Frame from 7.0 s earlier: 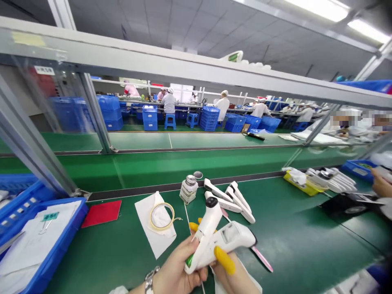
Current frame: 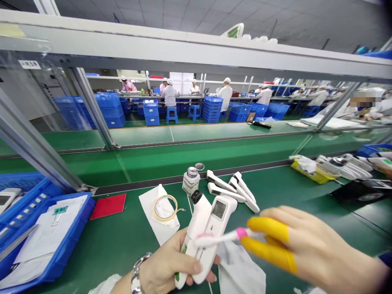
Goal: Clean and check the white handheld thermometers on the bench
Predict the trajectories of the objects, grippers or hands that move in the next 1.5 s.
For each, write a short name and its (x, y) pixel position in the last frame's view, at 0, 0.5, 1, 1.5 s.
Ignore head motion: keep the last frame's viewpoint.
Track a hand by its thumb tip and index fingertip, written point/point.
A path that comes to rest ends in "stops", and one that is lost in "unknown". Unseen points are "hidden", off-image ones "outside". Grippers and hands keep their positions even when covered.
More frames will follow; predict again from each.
white handheld thermometer: (193, 235) (197, 241) (202, 238) (198, 236)
white handheld thermometer: (212, 237) (217, 249) (218, 228) (232, 239)
pink and white toothbrush: (241, 234) (252, 192) (244, 226) (244, 226)
left hand: (205, 267)/(210, 240) (205, 283)/(215, 249) (218, 260)/(212, 231) (202, 241)/(205, 227)
right hand: (266, 222)/(248, 221) (266, 205)/(249, 197) (222, 234)/(213, 222) (231, 238)/(223, 221)

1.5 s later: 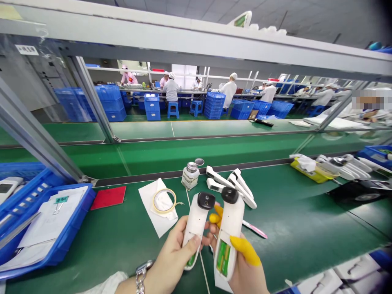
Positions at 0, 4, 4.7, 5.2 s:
white handheld thermometer: (195, 229) hidden (175, 222) (178, 224)
white handheld thermometer: (229, 233) hidden (185, 230) (189, 232)
white cleaning cloth: (223, 276) (194, 178) (186, 198) (192, 198)
right hand: (228, 231)/(220, 215) (200, 176)/(194, 174) (188, 202)/(182, 201) (191, 202)/(187, 199)

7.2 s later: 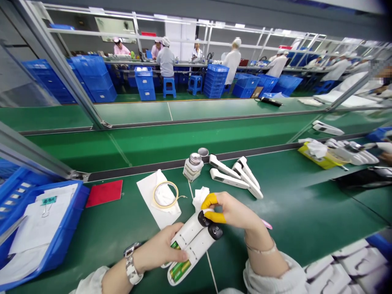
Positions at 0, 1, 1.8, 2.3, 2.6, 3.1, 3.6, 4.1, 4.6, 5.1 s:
white handheld thermometer: (187, 234) (187, 233) (186, 231) (185, 229) (185, 230) (170, 213) (170, 214) (170, 215) (174, 214) (170, 214)
white handheld thermometer: (195, 251) (194, 249) (195, 248) (194, 247) (193, 246) (182, 217) (183, 217) (183, 217) (188, 214) (194, 212)
left hand: (191, 260)/(192, 240) (190, 258)/(193, 238) (190, 257)/(193, 232) (189, 253)/(193, 231) (189, 254)/(192, 233) (180, 224)/(176, 204) (167, 207)/(176, 201) (167, 208)/(175, 201) (174, 218)/(179, 202) (170, 224)/(180, 209)
right hand: (207, 214)/(202, 215) (208, 210)/(203, 211) (208, 204)/(202, 201) (206, 195)/(202, 190) (208, 191)/(204, 181) (196, 202)/(189, 187) (187, 209)/(181, 197) (188, 209)/(182, 197) (195, 197)/(187, 196) (196, 195)/(187, 199)

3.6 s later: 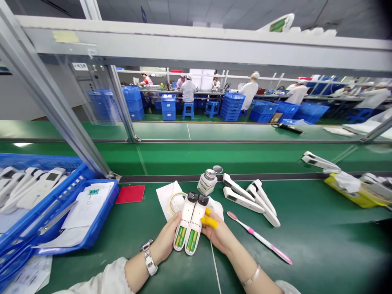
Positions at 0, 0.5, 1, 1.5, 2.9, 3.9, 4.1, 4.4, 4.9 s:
white handheld thermometer: (196, 225) (196, 225) (201, 223) (207, 223) (212, 224) (198, 221) (197, 221) (197, 221) (195, 228)
left hand: (183, 212)/(190, 210) (183, 214)/(190, 210) (189, 223)/(193, 211) (185, 228)/(193, 217) (185, 220)/(185, 213) (176, 208)/(191, 212) (176, 208)/(190, 210) (177, 209)/(191, 210) (180, 212)/(186, 205)
right hand: (200, 218)/(195, 206) (201, 219)/(196, 207) (208, 207)/(201, 205) (210, 207)/(201, 210) (210, 207)/(207, 211) (213, 203)/(203, 197) (212, 203)/(202, 197) (208, 206)/(200, 198) (190, 237)/(189, 214)

